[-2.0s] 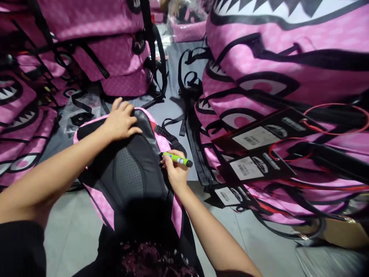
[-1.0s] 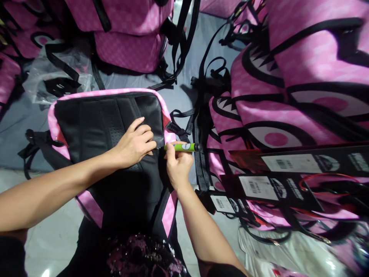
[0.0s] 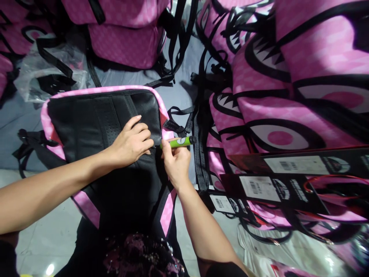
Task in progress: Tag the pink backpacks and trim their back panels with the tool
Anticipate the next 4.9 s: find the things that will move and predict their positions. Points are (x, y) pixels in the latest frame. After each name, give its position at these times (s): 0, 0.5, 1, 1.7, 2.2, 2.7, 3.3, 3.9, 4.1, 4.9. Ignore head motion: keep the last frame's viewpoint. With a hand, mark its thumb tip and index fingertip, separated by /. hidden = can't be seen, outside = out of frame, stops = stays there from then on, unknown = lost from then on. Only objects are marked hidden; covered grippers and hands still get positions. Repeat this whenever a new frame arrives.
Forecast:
green pen-shaped tool: (178, 142) (188, 158) (180, 204) (153, 193) (151, 168) (144, 164) (141, 164) (142, 163) (141, 163) (131, 165)
pink shark backpack with black back panel: (112, 154) (115, 177) (127, 231) (135, 206) (134, 198) (132, 196) (132, 195) (132, 194) (131, 194) (135, 201)
left hand: (152, 148)/(146, 146) (146, 157)/(137, 149) (140, 183)/(130, 175) (129, 160)/(148, 117) (131, 149)/(144, 115) (127, 147)/(141, 115) (127, 147)/(140, 116) (126, 147)/(143, 116) (126, 148)/(141, 115) (100, 149)/(122, 112)
right hand: (164, 139)/(164, 150) (169, 152)/(170, 159) (159, 191)/(154, 175) (137, 192)/(135, 176) (140, 168)/(138, 163) (139, 168)/(132, 161) (135, 166)/(127, 161) (135, 166)/(128, 161) (135, 166)/(128, 161) (122, 167)/(117, 158)

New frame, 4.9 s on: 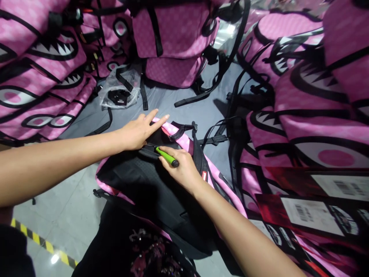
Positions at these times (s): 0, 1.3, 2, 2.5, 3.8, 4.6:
green pen-shaped tool: (167, 157) (154, 149) (153, 148) (152, 147) hidden (148, 118)
pink shark backpack with black back panel: (164, 189) (161, 180) (156, 182) (156, 181) (134, 167) (144, 172)
clear plastic bag of tags: (119, 90) (119, 90) (119, 90) (119, 90) (119, 90) (134, 99)
left hand: (144, 141)/(168, 115) (140, 136)/(157, 111) (138, 137)/(156, 111) (139, 137)/(157, 111) (118, 140)/(134, 120) (120, 139)/(133, 118)
right hand: (160, 156)/(157, 149) (149, 151)/(144, 143) (146, 146)/(144, 141) (146, 147)/(144, 141) (139, 107)/(132, 106) (148, 123)/(148, 114)

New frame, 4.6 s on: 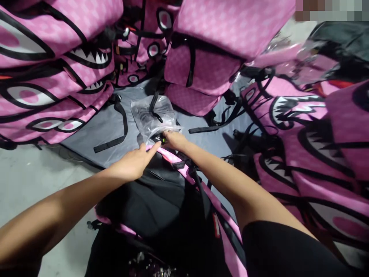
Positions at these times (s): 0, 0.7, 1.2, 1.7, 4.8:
green pen-shaped tool: (163, 140) (170, 156) (180, 180) hidden outside
pink shark backpack with black back panel: (167, 212) (174, 238) (167, 248) (158, 239) hidden
pink shark backpack with black back panel: (352, 138) (352, 138) (352, 138) (352, 138) (186, 220)
small black and pink tag: hidden (171, 168) (167, 179) hidden hidden
left hand: (141, 165)/(159, 144) (172, 170)/(170, 159) (135, 180)/(129, 158) (129, 185)/(125, 167) (232, 228)/(235, 201)
right hand: (164, 146)/(164, 136) (187, 169)/(177, 162) (177, 181)/(171, 180) unknown

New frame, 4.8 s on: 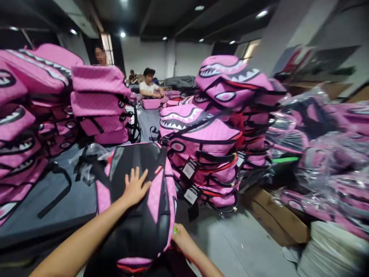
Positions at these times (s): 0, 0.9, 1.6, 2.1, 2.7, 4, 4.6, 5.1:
green pen-shaped tool: (175, 229) (169, 190) (153, 188) (154, 174) (149, 172) (149, 168) (146, 181) (139, 194)
pink shark backpack with black back panel: (137, 204) (138, 195) (117, 195) (109, 194) (107, 191) (109, 192) (134, 213) (135, 211)
left hand: (148, 181)/(145, 169) (169, 176)/(163, 170) (138, 175)/(131, 169) (138, 181)/(134, 176) (138, 178)/(134, 178) (134, 180)/(130, 173) (136, 189)/(131, 183) (125, 176)/(126, 160)
right hand: (165, 226)/(172, 235) (167, 191)/(166, 182) (147, 185)/(149, 177) (146, 172)/(146, 176) (141, 171)/(141, 177) (140, 169)/(141, 176) (137, 181)/(131, 173) (132, 192)/(126, 186)

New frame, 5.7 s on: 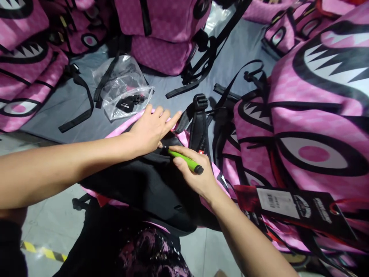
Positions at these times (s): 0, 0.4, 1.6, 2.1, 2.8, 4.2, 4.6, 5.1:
green pen-shaped tool: (186, 161) (178, 159) (174, 159) (172, 155) (172, 155) (157, 167) (161, 167) (138, 152)
pink shark backpack with black back panel: (153, 181) (150, 177) (143, 174) (141, 172) (143, 169) (153, 202) (155, 200) (145, 189)
left hand: (161, 142)/(181, 113) (158, 141)/(176, 113) (166, 137)/(174, 117) (164, 135)/(173, 115) (161, 134)/(173, 115) (122, 146)/(149, 115) (122, 143)/(129, 108) (120, 139)/(133, 107)
right hand: (172, 157)/(170, 150) (169, 160)/(166, 153) (164, 149)/(163, 150) (165, 149)/(164, 150) (164, 149)/(163, 150) (147, 162)/(146, 164) (150, 160)/(149, 162) (127, 152)/(129, 148)

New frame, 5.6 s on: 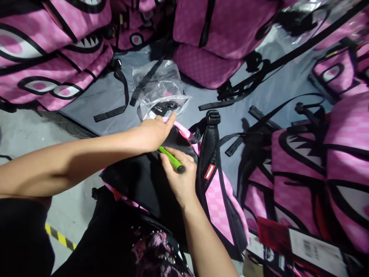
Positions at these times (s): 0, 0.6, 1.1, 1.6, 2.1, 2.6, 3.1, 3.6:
green pen-shaped tool: (172, 159) (174, 162) (174, 159) (173, 160) (181, 105) (173, 103) (193, 107) (212, 142)
small black and pink tag: hidden hidden hidden hidden hidden hidden (180, 101) (183, 133)
left hand: (157, 138)/(174, 115) (156, 138)/(174, 115) (156, 137)/(174, 115) (154, 136)/(173, 115) (152, 134)/(171, 117) (152, 132)/(171, 115) (170, 109)/(174, 100) (165, 134)/(161, 125)
right hand: (163, 157)/(164, 152) (165, 157)/(165, 150) (165, 156)/(165, 151) (164, 155)/(163, 150) (181, 109)/(177, 108) (173, 108)/(173, 107) (195, 98)/(183, 98) (190, 140)/(186, 144)

